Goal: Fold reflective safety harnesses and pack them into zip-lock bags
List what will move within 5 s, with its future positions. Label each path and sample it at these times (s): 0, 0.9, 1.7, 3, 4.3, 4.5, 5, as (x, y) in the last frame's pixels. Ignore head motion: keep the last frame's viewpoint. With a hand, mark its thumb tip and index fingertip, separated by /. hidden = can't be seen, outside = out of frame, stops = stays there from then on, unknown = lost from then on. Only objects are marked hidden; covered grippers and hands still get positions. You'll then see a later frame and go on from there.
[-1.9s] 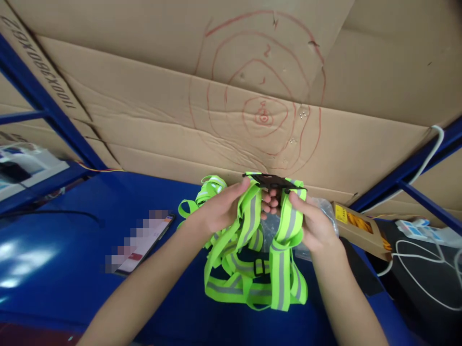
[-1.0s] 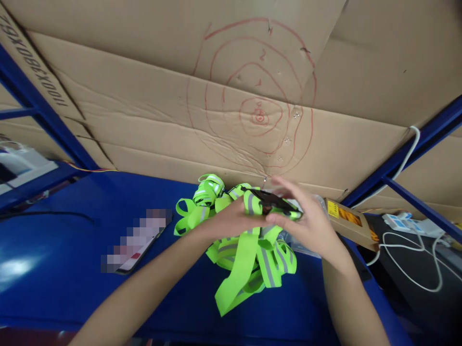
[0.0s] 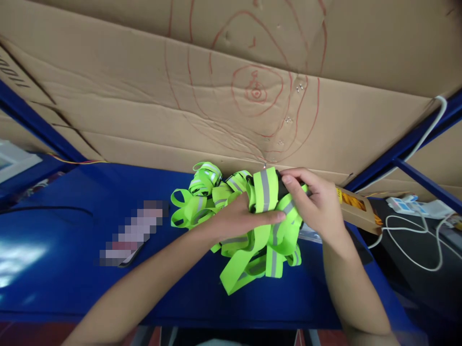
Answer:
neon green reflective harness: (267, 226) (209, 175) (197, 160) (174, 151) (255, 231) (253, 233) (250, 218)
left hand: (290, 219)/(285, 199) (194, 126)/(207, 121) (185, 119)/(200, 117) (173, 112)/(185, 120) (265, 201)/(264, 171) (271, 198)/(271, 181) (254, 177)/(252, 153)
right hand: (283, 179)/(276, 180) (263, 231)/(239, 225) (248, 200)/(238, 201) (257, 236)/(245, 228) (274, 200)/(275, 183) (272, 196)/(278, 164) (276, 184)/(269, 179)

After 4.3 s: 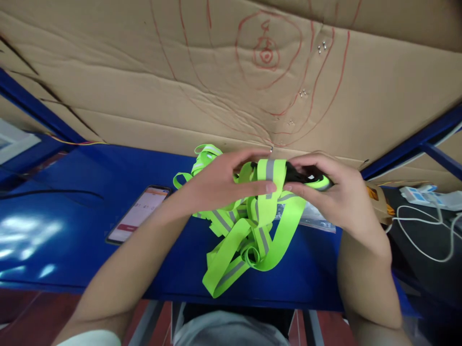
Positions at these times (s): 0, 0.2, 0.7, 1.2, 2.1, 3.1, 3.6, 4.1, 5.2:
neon green reflective harness: (261, 219) (259, 221) (257, 205) (262, 214) (260, 219) (257, 220) (261, 212) (225, 157) (220, 154)
left hand: (274, 187)/(273, 153) (282, 183)/(282, 164) (263, 158)/(260, 129) (288, 175)/(285, 172) (284, 183)/(287, 162) (288, 196)/(293, 176) (277, 171)/(300, 179) (223, 119)/(244, 113) (197, 98)/(178, 50)
right hand: (284, 185)/(286, 166) (282, 181)/(291, 144) (287, 167)/(278, 163) (296, 158)/(280, 166) (283, 175)/(279, 155) (288, 181)/(281, 158) (300, 170)/(288, 160) (253, 187)/(264, 178) (273, 212)/(280, 196)

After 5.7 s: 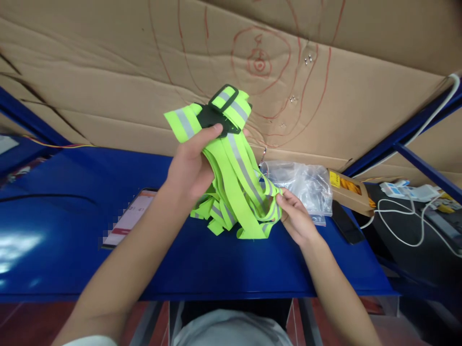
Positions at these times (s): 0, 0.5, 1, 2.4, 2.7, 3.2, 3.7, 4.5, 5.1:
neon green reflective harness: (230, 163) (254, 198) (259, 210) (250, 186) (253, 184) (275, 177) (263, 175) (269, 183) (269, 169)
left hand: (228, 124)/(232, 114) (280, 191)/(279, 172) (284, 197)/(283, 193) (267, 178)/(272, 164) (269, 188)/(269, 164) (284, 199)/(285, 188) unknown
right hand: (276, 196)/(272, 197) (277, 180)/(273, 147) (266, 178)/(262, 157) (280, 205)/(269, 147) (260, 188)/(256, 161) (275, 181)/(274, 157) (281, 187)/(268, 156) (268, 187)/(270, 160) (284, 174)/(271, 169)

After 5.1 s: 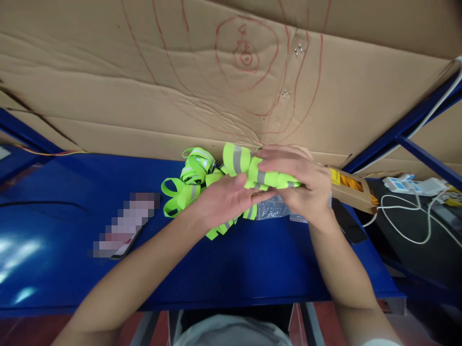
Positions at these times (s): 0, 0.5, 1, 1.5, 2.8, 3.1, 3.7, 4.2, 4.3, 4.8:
neon green reflective harness: (256, 171) (240, 160) (255, 171) (292, 174) (292, 197) (301, 191) (279, 273) (270, 283) (271, 278) (294, 197)
clear zip-lock bag: (273, 207) (273, 207) (273, 207) (267, 204) (264, 216) (267, 230) (264, 225) (255, 231) (253, 229) (262, 220)
left hand: (257, 173)/(263, 164) (250, 155)/(250, 146) (266, 187)/(262, 174) (277, 217)/(276, 201) (236, 229)/(265, 210) (251, 255)/(261, 223) (260, 215)/(258, 211) (250, 203)/(243, 207) (242, 201)/(237, 205) (278, 256)/(281, 219)
right hand: (274, 175)/(257, 172) (278, 165)/(281, 132) (246, 196)/(253, 166) (287, 183)/(291, 172) (294, 192)/(287, 190) (303, 188)/(295, 187) (297, 284)/(267, 258) (286, 291)/(260, 273) (290, 285)/(263, 264) (296, 193)/(287, 191)

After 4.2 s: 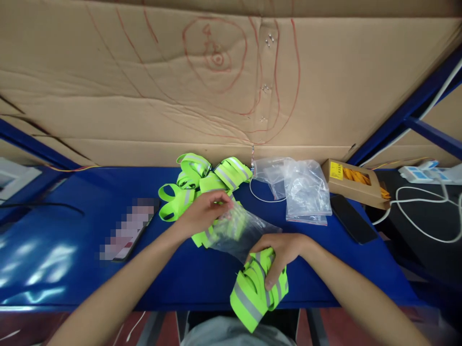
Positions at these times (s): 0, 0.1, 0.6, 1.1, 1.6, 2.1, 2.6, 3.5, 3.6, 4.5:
neon green reflective harness: (259, 287) (260, 282) (285, 196) (285, 198) (267, 220) (268, 237) (255, 234) (257, 220) (256, 220) (243, 223)
clear zip-lock bag: (242, 234) (240, 232) (252, 221) (229, 214) (212, 218) (224, 223) (222, 227) (224, 224) (225, 223) (226, 220)
left hand: (237, 205)/(232, 210) (229, 204)/(226, 208) (269, 259)/(271, 220) (231, 229)/(245, 198) (244, 236)/(250, 197) (250, 245)/(267, 208) (247, 249)/(270, 213) (258, 248)/(266, 199) (265, 245)/(271, 198) (260, 235)/(272, 196)
right hand: (274, 297)/(251, 277) (279, 291)/(253, 268) (285, 192)/(279, 190) (283, 195)/(281, 191) (260, 224)/(261, 214) (259, 237)/(258, 216) (256, 228)/(252, 218) (256, 223)/(261, 202) (257, 220)/(265, 201) (257, 231)/(246, 203)

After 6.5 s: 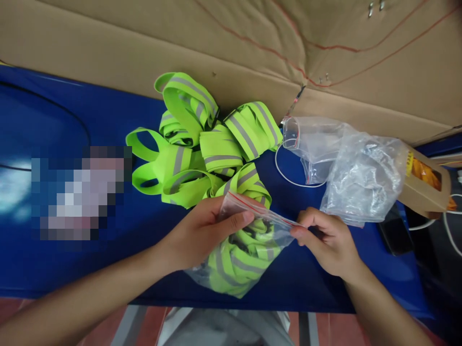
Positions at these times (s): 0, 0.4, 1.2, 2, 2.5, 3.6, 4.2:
neon green reflective harness: (240, 258) (239, 259) (238, 265) (245, 278) (245, 279) (247, 286) (245, 290)
clear zip-lock bag: (242, 245) (241, 249) (240, 254) (243, 267) (243, 269) (247, 279) (245, 282)
left hand: (258, 213)/(266, 213) (260, 214)/(266, 213) (261, 223)/(267, 216) (268, 246)/(278, 230) (266, 233)/(273, 222) (262, 235)/(268, 241) (263, 239)/(265, 243)
right hand: (289, 230)/(301, 241) (292, 228)/(296, 232) (285, 232)/(291, 237) (282, 241)/(288, 246) (279, 239)/(284, 244) (274, 249)/(273, 249) (271, 246)/(271, 245)

